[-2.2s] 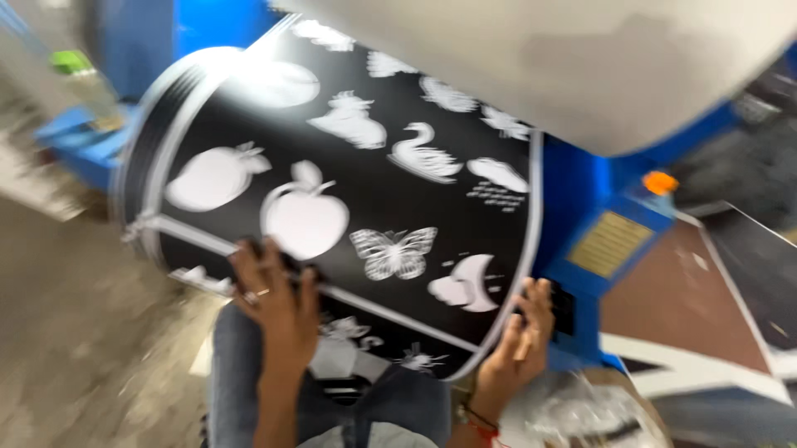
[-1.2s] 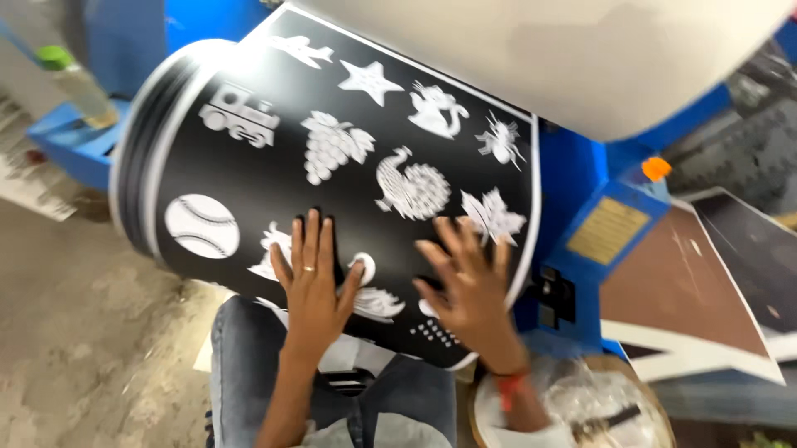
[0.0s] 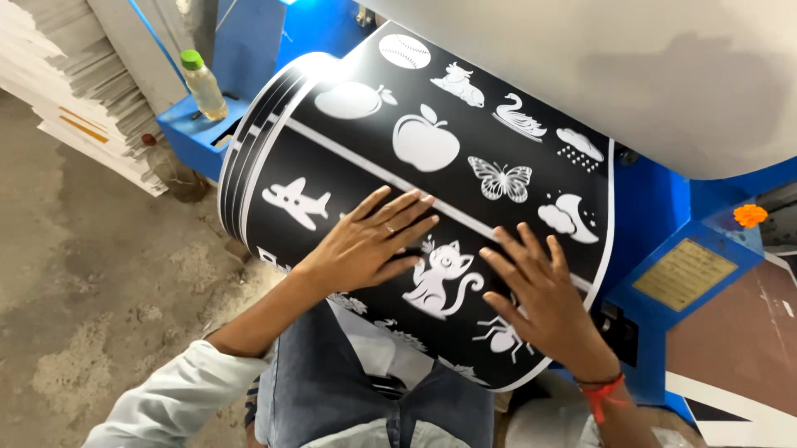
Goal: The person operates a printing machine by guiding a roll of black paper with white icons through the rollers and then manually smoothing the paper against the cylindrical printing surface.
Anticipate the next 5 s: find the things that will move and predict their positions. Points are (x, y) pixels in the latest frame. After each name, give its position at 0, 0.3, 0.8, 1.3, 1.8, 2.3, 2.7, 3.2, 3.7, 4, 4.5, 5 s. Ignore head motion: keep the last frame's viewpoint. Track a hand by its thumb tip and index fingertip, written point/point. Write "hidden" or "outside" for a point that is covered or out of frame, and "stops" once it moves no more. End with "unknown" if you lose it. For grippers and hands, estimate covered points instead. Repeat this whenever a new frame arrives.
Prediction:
left hand: (414, 258)/(426, 210) (312, 166)/(299, 118) (359, 213)/(358, 170) (442, 299)/(457, 261) (315, 138)/(292, 95) (306, 118)/(284, 81) (301, 109)/(290, 86) (299, 107)/(280, 87) (297, 111)/(282, 92) stops
right hand: (491, 298)/(492, 252) (594, 288)/(608, 248) (501, 312)/(507, 269) (460, 296)/(461, 257) (580, 284)/(603, 256) (580, 273)/(626, 247) (594, 275)/(631, 250) (606, 279)/(632, 255) (611, 278)/(628, 253) (614, 276)/(628, 252) (615, 272)/(624, 251) (612, 273)/(621, 253)

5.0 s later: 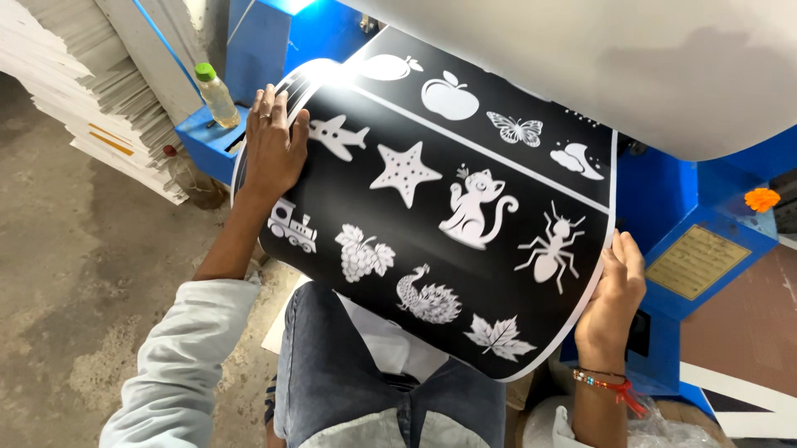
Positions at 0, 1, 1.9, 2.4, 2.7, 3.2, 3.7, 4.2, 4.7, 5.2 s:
left hand: (304, 114)/(281, 93) (308, 120)/(292, 102) (303, 127)/(289, 110) (317, 134)/(293, 106) (320, 139)/(296, 109) (316, 147)/(294, 113) (303, 147)/(291, 115) (301, 157)/(286, 124) (441, 268)/(439, 222) (410, 242)/(412, 198)
right hand: (612, 253)/(624, 234) (605, 255)/(618, 227) (603, 253)/(629, 223) (601, 251)/(626, 219) (600, 251)/(626, 218) (598, 251)/(625, 218) (598, 252)/(637, 222) (600, 252)/(638, 223) (479, 270)/(490, 227) (550, 271)/(562, 242)

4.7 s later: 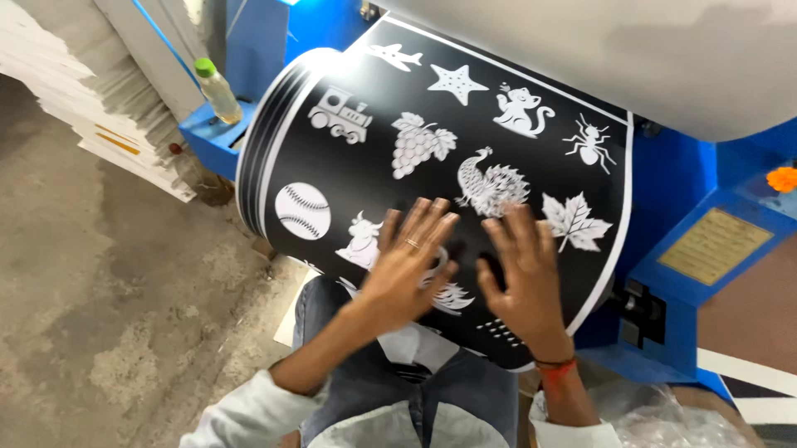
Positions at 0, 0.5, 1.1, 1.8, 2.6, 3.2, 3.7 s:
roll of black paper with white icons: (432, 205) (418, 208) (392, 193) (415, 202) (417, 201) (419, 201) (423, 211)
left hand: (447, 264)/(444, 216) (415, 238)/(416, 193) (352, 206)/(338, 165) (289, 165)/(273, 128) (289, 158)/(275, 124) stops
right hand: (486, 265)/(497, 222) (559, 266)/(571, 237) (560, 280)/(568, 249) (592, 257)/(618, 223) (601, 270)/(638, 238) (600, 272)/(635, 238) (601, 274)/(630, 244)

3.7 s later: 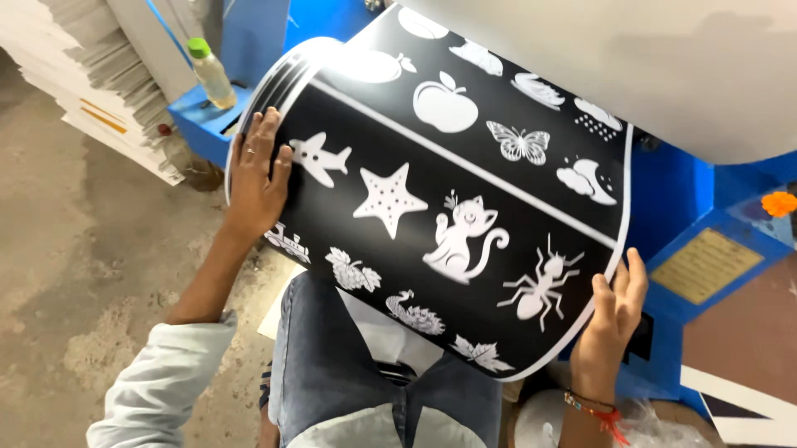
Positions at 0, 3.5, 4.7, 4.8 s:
roll of black paper with white icons: (423, 209) (417, 183) (367, 230) (380, 235)
right hand: (603, 280)/(633, 249) (521, 326)/(528, 295) (554, 268)/(569, 228) (554, 268)/(574, 225)

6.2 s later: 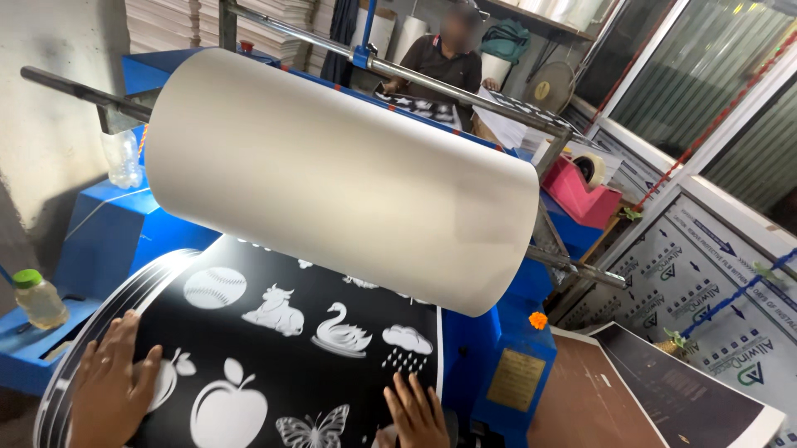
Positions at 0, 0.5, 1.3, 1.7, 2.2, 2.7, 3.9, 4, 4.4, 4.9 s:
roll of black paper with white icons: (249, 373) (255, 373) (255, 392) (261, 383) (265, 383) (282, 378) (258, 382) stops
left hand: (157, 354)/(132, 315) (193, 319)/(172, 284) (199, 311)/(185, 279) (199, 315)/(187, 282) (198, 316)/(185, 283) (199, 312)/(179, 281) (193, 312)/(173, 277) (193, 311)/(172, 275) (197, 310)/(176, 275) (209, 311)/(193, 279)
right hand: (382, 422)/(391, 389) (408, 397)/(413, 364) (396, 376)/(400, 351) (396, 369)/(398, 340) (397, 371)/(399, 343) (405, 370)/(406, 341) (397, 379)/(400, 348) (397, 381)/(398, 349) (405, 378)/(405, 346) (414, 379)/(415, 351)

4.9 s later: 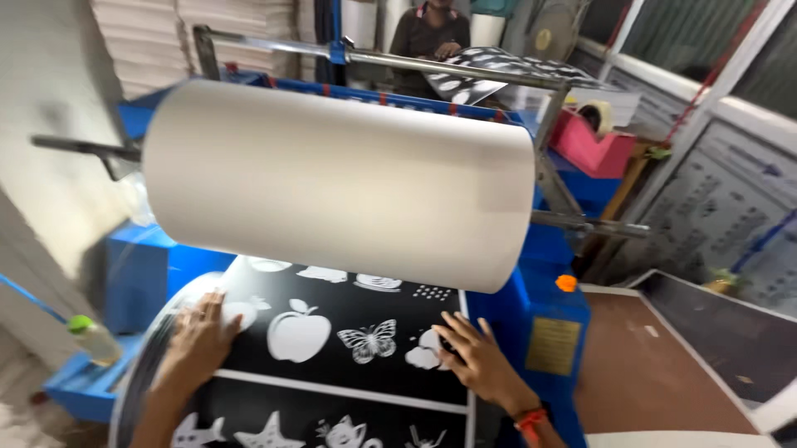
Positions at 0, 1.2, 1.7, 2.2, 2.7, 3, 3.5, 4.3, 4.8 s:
roll of black paper with white icons: (299, 380) (296, 382) (316, 382) (312, 380) stops
left hand: (237, 319)/(217, 292) (229, 312)/(210, 287) (213, 319)/(194, 296) (213, 320)/(196, 295) (214, 320)/(197, 295) stops

